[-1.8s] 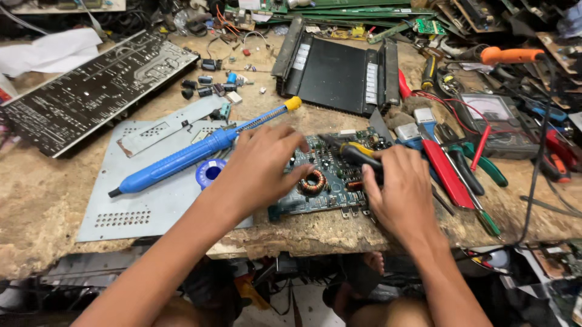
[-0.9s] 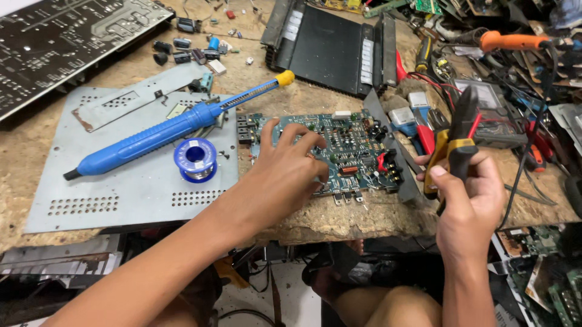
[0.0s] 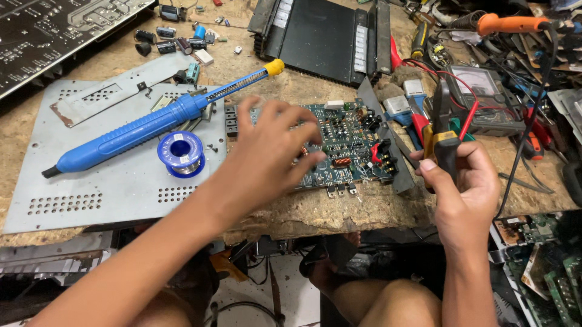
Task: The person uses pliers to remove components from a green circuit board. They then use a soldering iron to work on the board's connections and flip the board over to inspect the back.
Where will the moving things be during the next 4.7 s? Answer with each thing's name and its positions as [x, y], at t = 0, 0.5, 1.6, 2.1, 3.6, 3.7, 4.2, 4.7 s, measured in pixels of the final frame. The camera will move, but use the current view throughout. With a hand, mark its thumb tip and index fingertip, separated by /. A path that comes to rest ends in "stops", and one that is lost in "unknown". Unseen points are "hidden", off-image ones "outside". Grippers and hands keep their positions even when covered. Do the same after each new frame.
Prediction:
yellow and black pliers: [442, 139] [377, 158] [299, 185] [298, 180] [332, 191] [321, 188] [298, 197] [286, 190]
left hand: [327, 161]/[320, 148] [254, 155]/[258, 151] [234, 155]/[251, 156] [219, 153]/[241, 158] [223, 159]/[255, 156] [223, 160]/[253, 159] [237, 155]/[260, 159] [221, 159]/[248, 141]
right hand: [426, 160]/[440, 159] [373, 181]/[386, 170] [309, 205]/[311, 194] [306, 203]/[311, 191] [344, 212]/[351, 203] [334, 210]/[341, 201] [301, 221]/[315, 210] [283, 222]/[303, 209]

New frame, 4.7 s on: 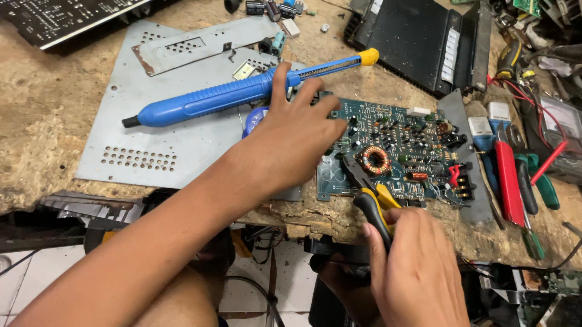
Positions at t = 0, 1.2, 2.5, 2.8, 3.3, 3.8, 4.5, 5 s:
yellow and black pliers: [372, 197] [361, 195] [353, 190] [357, 193] [362, 191] [368, 191] [367, 190] [364, 188]
left hand: [300, 147]/[332, 133] [309, 173]/[344, 145] [309, 174]/[341, 135] [313, 175]/[339, 128] [311, 173]/[345, 134] [312, 172]/[343, 135] [312, 171]/[345, 130] [310, 168]/[348, 137]
right hand: [365, 232]/[388, 222] [357, 236]/[367, 238] [341, 222]/[358, 234] [342, 234]/[364, 234] [355, 229]/[374, 238] [363, 230]/[392, 236] [366, 226]/[395, 235] [360, 227]/[384, 236]

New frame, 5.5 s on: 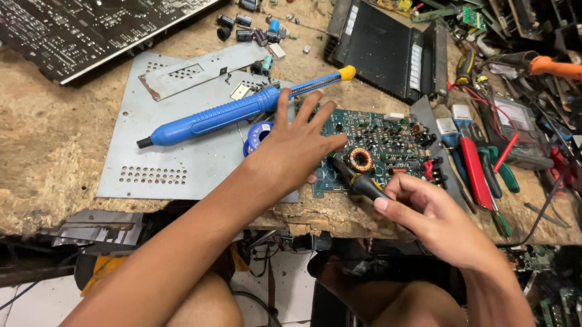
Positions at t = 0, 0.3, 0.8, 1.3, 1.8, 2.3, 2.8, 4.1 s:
yellow and black pliers: [363, 184] [354, 189] [351, 189] [364, 194] [364, 192] [376, 197] [441, 147] [422, 139]
left hand: [305, 177]/[333, 147] [304, 177]/[334, 146] [307, 177]/[330, 142] [307, 177]/[330, 146] [308, 178]/[328, 148] [330, 147]/[334, 153] [382, 139]/[374, 144] [346, 105]/[344, 106]
right hand: [378, 202]/[393, 213] [346, 218]/[371, 224] [346, 225]/[358, 221] [356, 214]/[380, 224] [356, 218]/[380, 224] [368, 232]/[387, 237] [422, 175]/[436, 175] [412, 165]/[414, 157]

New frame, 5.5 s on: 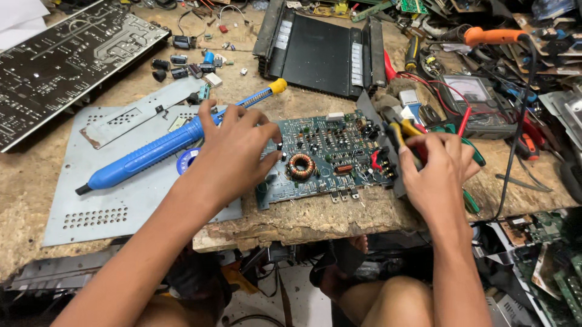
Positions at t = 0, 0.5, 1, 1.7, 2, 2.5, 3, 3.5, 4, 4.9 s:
left hand: [277, 158]/[274, 143] [292, 165]/[284, 152] [290, 165]/[283, 150] [315, 186]/[319, 176] [299, 170]/[301, 174] [291, 181]/[287, 177] [293, 179]/[290, 181] [298, 181]/[295, 185] [281, 183]/[285, 187] [281, 190]/[278, 182]
right hand: [404, 151]/[409, 147] [357, 196]/[357, 178] [393, 160]/[398, 165] [398, 164]/[401, 171] [386, 188]/[389, 193] [373, 207]/[374, 188] [373, 197]/[367, 184] [350, 201]/[352, 197] [343, 199]/[348, 196] [352, 195]/[357, 197]

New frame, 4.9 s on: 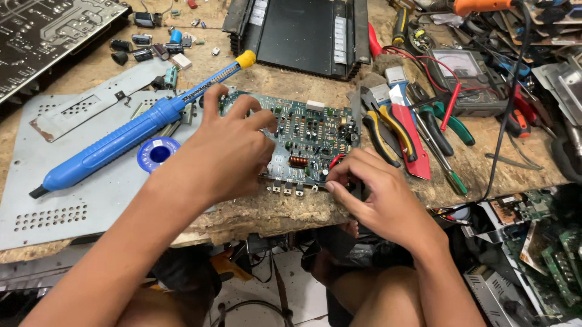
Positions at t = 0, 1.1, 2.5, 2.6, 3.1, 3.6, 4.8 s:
left hand: [256, 179]/[253, 171] [264, 168]/[266, 150] [274, 164]/[252, 163] [272, 161]/[251, 164] [265, 166]/[258, 161] [240, 160]/[255, 167] [277, 172]/[273, 152]
right hand: [330, 183]/[336, 185] [317, 184]/[323, 186] [318, 182]/[323, 183] [320, 183]/[325, 184] [323, 181]/[327, 183] [326, 181]/[330, 183] [335, 165]/[337, 166]

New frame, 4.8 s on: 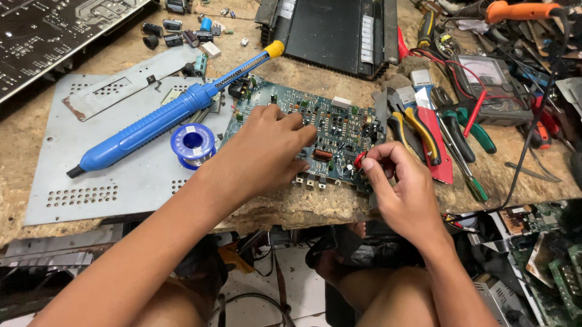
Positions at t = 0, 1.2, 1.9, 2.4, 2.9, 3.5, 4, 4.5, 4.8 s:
green circuit board with copper coil: [309, 131] [307, 129] [319, 128] [318, 121] [316, 118] [308, 118] [302, 123] [300, 121] [299, 119]
orange soldering iron: [500, 12] [500, 12] [500, 12] [500, 12] [507, 8] outside [522, 189] [470, 167] [458, 161]
left hand: [304, 166]/[303, 145] [365, 204]/[336, 187] [372, 194]/[367, 190] [354, 169]/[351, 169] [331, 162]/[334, 163] [340, 160]/[333, 160] [313, 183]/[328, 175] [317, 201]/[336, 177] [315, 203]/[336, 174]
right hand: [366, 162]/[368, 164] [381, 214]/[383, 178] [389, 205]/[391, 191] [443, 147]/[448, 131] [509, 17]/[523, 8] outside outside/[579, 201] [518, 159]/[519, 152] [497, 152]/[502, 146]

